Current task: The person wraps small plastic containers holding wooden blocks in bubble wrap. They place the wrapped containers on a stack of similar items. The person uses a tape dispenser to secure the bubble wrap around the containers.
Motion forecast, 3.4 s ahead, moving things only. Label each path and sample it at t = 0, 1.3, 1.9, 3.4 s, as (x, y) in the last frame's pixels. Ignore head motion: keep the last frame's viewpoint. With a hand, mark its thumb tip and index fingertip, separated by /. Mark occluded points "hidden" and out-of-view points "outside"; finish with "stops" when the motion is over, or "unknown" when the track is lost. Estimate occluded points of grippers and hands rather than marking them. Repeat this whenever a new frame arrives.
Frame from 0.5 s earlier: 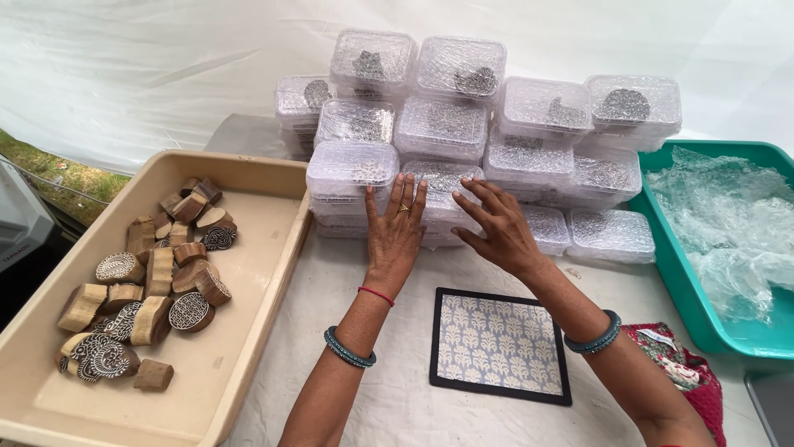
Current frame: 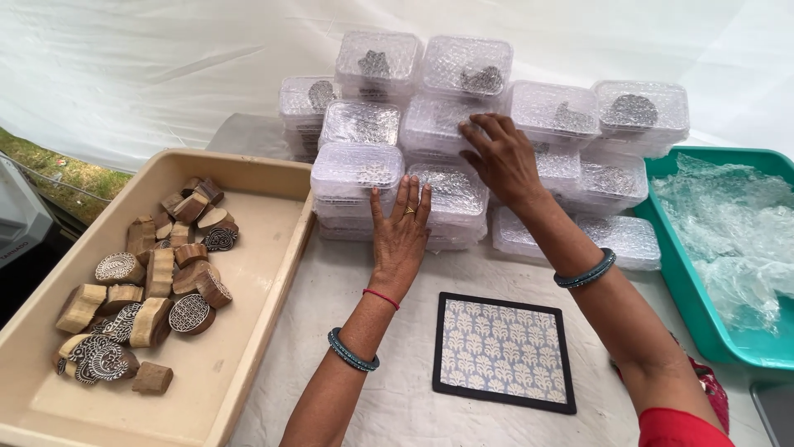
left hand: (431, 231)/(428, 184) (429, 233)/(427, 188) (399, 222)/(401, 177) outside
right hand: (462, 155)/(463, 125) (465, 210)/(472, 179) (468, 222)/(465, 202) (521, 341)/(516, 320)

